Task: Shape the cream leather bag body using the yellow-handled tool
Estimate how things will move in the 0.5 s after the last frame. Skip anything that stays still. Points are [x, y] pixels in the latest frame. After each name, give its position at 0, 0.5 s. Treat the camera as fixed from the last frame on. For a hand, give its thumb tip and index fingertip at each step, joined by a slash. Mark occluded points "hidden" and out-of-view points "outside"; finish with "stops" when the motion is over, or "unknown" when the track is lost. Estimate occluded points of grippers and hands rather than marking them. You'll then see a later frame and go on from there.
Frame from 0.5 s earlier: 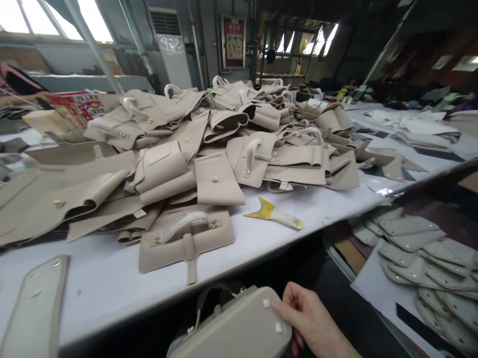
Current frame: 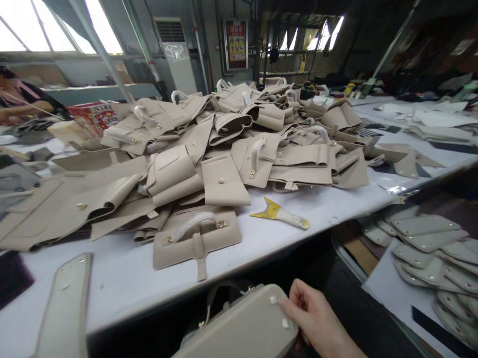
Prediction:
cream leather bag body: [243, 326] [232, 351]
right hand: [277, 294]/[293, 310] [283, 302]/[263, 290]

